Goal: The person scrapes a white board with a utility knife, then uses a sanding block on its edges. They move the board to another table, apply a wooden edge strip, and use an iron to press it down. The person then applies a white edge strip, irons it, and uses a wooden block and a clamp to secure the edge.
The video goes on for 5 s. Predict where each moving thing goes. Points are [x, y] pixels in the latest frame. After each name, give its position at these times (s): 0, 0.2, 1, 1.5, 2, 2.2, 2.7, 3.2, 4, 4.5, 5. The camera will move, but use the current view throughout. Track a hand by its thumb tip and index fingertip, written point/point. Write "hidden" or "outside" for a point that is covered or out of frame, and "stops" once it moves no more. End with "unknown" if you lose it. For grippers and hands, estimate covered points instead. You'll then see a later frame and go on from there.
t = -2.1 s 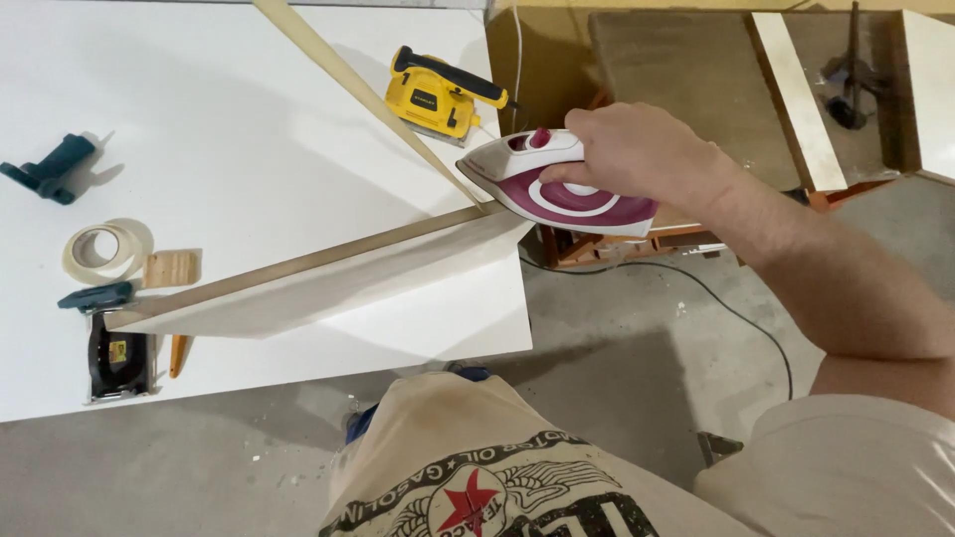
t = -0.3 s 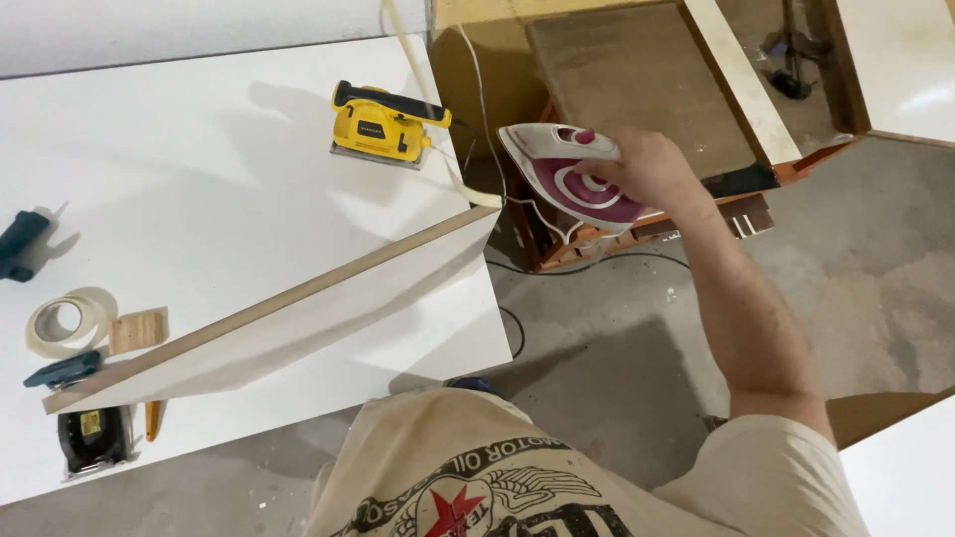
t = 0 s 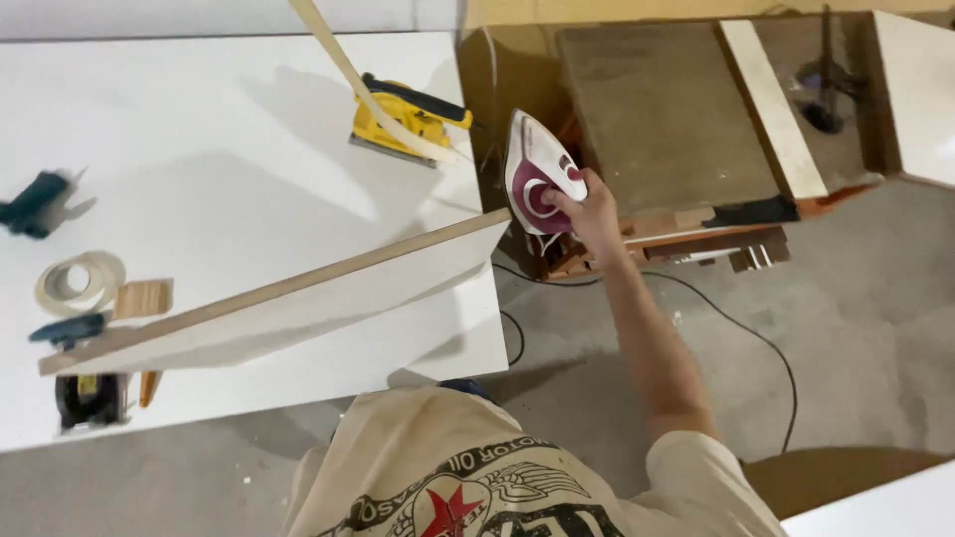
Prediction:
purple and white clothes iron: [540, 176] [480, 184] [452, 200] [431, 207] stops
roll of white edge banding: [78, 283] [78, 283] [78, 283] [78, 283] [82, 263] [22, 210] outside [144, 229] [43, 324] [2, 363] outside
white edge strip: hidden hidden hidden hidden hidden hidden hidden [261, 194] [254, 223] [240, 280] [262, 288]
right hand: [542, 193]/[566, 183] [477, 210]/[500, 190] [466, 219]/[479, 208] [520, 246]/[530, 241] [520, 393]/[533, 399] [434, 389]/[436, 395] outside/[10, 204] [243, 147]/[259, 159] [473, 172]/[472, 166] [500, 206]/[499, 197] [498, 214]/[498, 218]

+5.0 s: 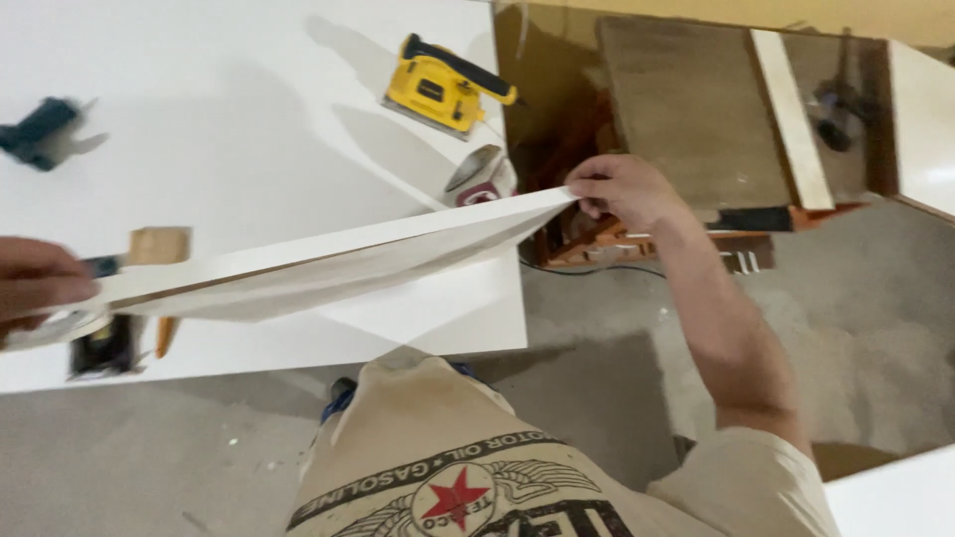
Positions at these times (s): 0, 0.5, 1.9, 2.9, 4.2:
roll of white edge banding: [52, 322] [60, 336] [97, 313] [100, 246] [174, 147]
white edge strip: [343, 239] [398, 230] [408, 233] [400, 221] [481, 200]
left hand: [102, 290]/[90, 309] [115, 298]/[104, 318] [111, 302]/[128, 307] [110, 275]/[120, 266] [440, 170]/[450, 180]
right hand: [574, 188]/[571, 192] [590, 178]/[585, 177] [592, 184]/[587, 186] [616, 181]/[609, 186] [565, 190]/[566, 183]

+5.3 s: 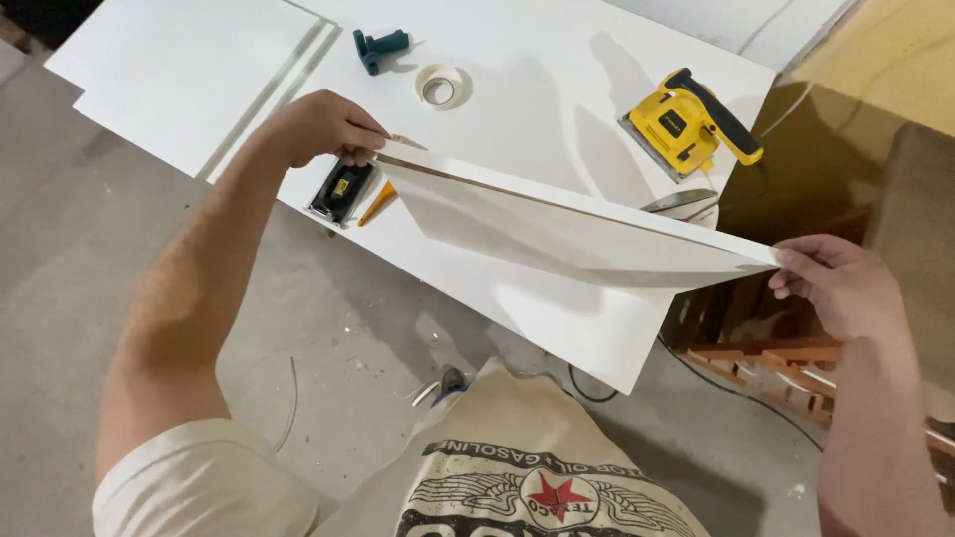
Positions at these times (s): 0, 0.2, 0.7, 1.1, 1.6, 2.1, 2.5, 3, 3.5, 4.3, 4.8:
purple and white clothes iron: [683, 207] [683, 207] [683, 207] [683, 207] [683, 207] [683, 207] [683, 207] [657, 226] [816, 273] [831, 266] [799, 250]
white laminated board: [567, 236] [567, 236] [567, 236] [567, 236] [567, 236] [567, 236] [567, 236] [554, 230] [526, 227] [499, 218] [491, 218]
white edge strip: [575, 201] [569, 204] [543, 198] [530, 202] [562, 201] [547, 204] [519, 212] [591, 215] [559, 204] [512, 187] [503, 185]
left hand: [379, 145]/[382, 148] [379, 152]/[381, 154] [361, 149]/[372, 148] [344, 147]/[359, 150] [371, 152]/[380, 150] [657, 252]/[669, 241] [714, 270]/[714, 264] [708, 262]/[717, 262] [708, 253]/[713, 252] [715, 249]/[718, 242] [689, 241]/[691, 241]
right hand: [778, 252]/[774, 251] [779, 253]/[776, 249] [771, 252]/[767, 250] [763, 254]/[758, 253] [778, 255]/[772, 249] [771, 260]/[767, 254] [746, 269]/[746, 262] [675, 263]/[685, 242] [854, 288]/[840, 295] [851, 242]/[871, 263] [811, 221]/[839, 244]

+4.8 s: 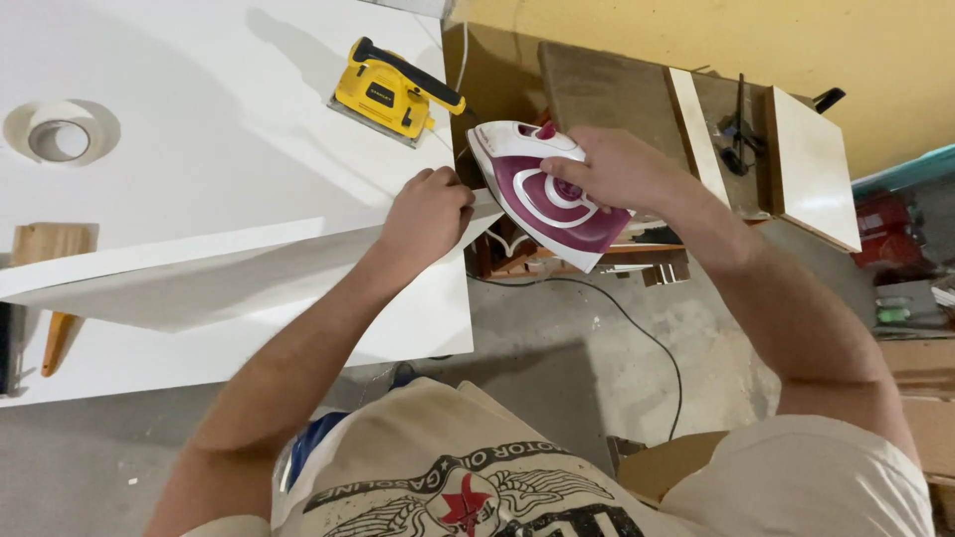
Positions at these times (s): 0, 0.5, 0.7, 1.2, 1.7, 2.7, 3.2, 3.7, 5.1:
purple and white clothes iron: [548, 191] [497, 206] [469, 214] [389, 239] [299, 257] [118, 279] [63, 286] [38, 293] [443, 218]
white laminated board: [261, 277] [239, 288] [228, 293] [254, 302] [228, 307] [200, 323] [212, 327] [257, 305] [278, 276]
white edge strip: [254, 237] [235, 247] [235, 250] [299, 243] [231, 255] [38, 280] hidden hidden [266, 233]
left hand: [464, 209]/[465, 208] [393, 230]/[394, 228] [370, 235]/[370, 234] [289, 254]/[291, 252] [188, 270]/[191, 271] [48, 306]/outside [52, 304]/outside [43, 305]/outside [53, 297]/outside
right hand: [544, 165]/[567, 173] [494, 179]/[520, 184] [463, 188]/[491, 193] [376, 208]/[410, 207] [270, 230]/[318, 221] [13, 270]/[115, 248] outside/[22, 251] outside [424, 194]/[467, 182]

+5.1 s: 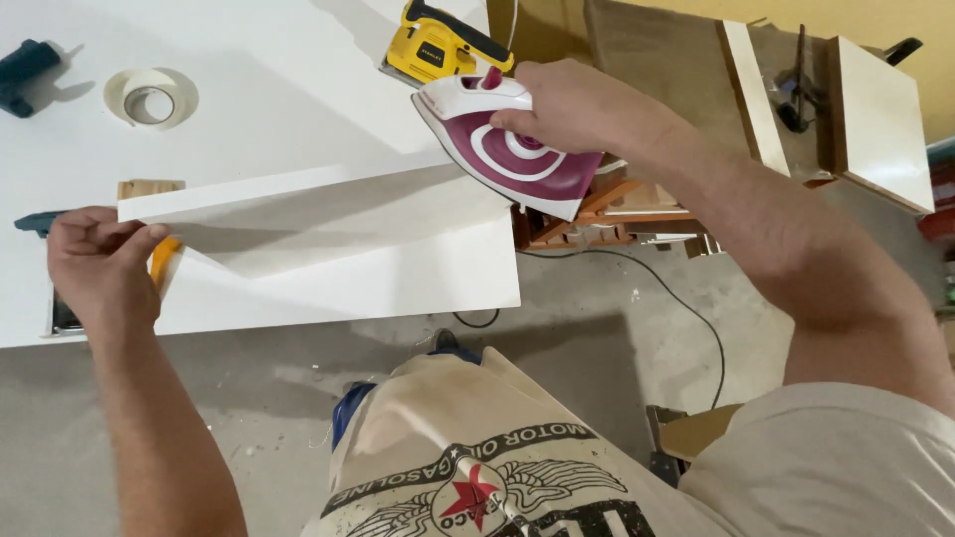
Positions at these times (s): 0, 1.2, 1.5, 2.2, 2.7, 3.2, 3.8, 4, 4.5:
purple and white clothes iron: [507, 145] [603, 123] [546, 133] [352, 170] [218, 191] [144, 204] [326, 173] [405, 162] [560, 140]
white laminated board: [343, 221] [337, 216] [350, 215] [321, 221] [337, 227] [347, 226] [324, 230] [331, 222] [328, 216]
white edge strip: [336, 175] [336, 177] [355, 174] [290, 176] [159, 197] [523, 149] [242, 187] [299, 182] [328, 181]
left hand: [164, 225]/[112, 217] [149, 231]/[101, 229] [160, 229]/[117, 222] [172, 220]/[126, 211] [173, 220]/[131, 212] [165, 216]/[127, 213] [168, 221]/[120, 216] [163, 225]/[116, 219] [151, 231]/[102, 231]
right hand: [492, 117]/[530, 108] [591, 101]/[618, 102] [534, 112]/[569, 108] [330, 143]/[380, 125] [173, 163]/[240, 138] [86, 181]/[145, 151] [293, 156]/[340, 128] [380, 148]/[417, 120] [544, 123]/[576, 112]

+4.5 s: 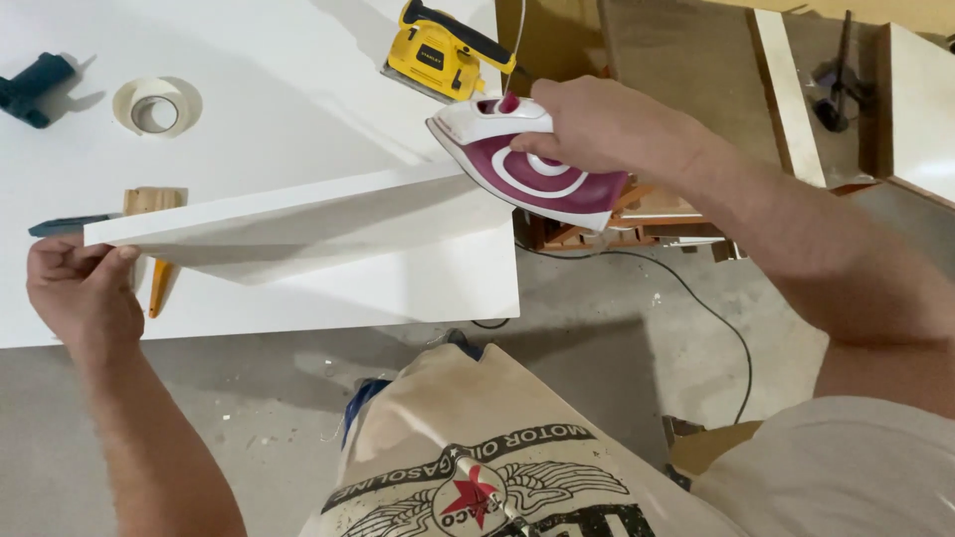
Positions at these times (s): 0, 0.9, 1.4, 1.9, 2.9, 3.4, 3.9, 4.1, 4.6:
purple and white clothes iron: [528, 161] [498, 124] [468, 128] [462, 127] [462, 127] [462, 127] [462, 127] [462, 127] hidden
white laminated board: [313, 228] [360, 235] [382, 216] [303, 199] [314, 205] [316, 217] [318, 227] [297, 229] [245, 212]
white edge strip: [313, 192] [351, 221] [375, 209] [306, 194] [316, 199] [314, 204] [313, 207] [289, 206] [215, 197]
small wooden block: [152, 200] [152, 200] [152, 200] [152, 200] [316, 96] [575, 149] [522, 156] [462, 164] [276, 177]
left hand: [134, 246]/[84, 247] [109, 238]/[68, 259] [142, 227]/[70, 255] [159, 254]/[132, 238] [149, 253]/[131, 242] unknown
right hand: [513, 142]/[552, 128] [505, 148]/[503, 130] [472, 156]/[470, 131] [400, 79]/[419, 74] [307, 135]/[272, 71] [578, 181]/[560, 128] [518, 186]/[507, 134] [449, 194]/[440, 140] [243, 222]/[247, 165]

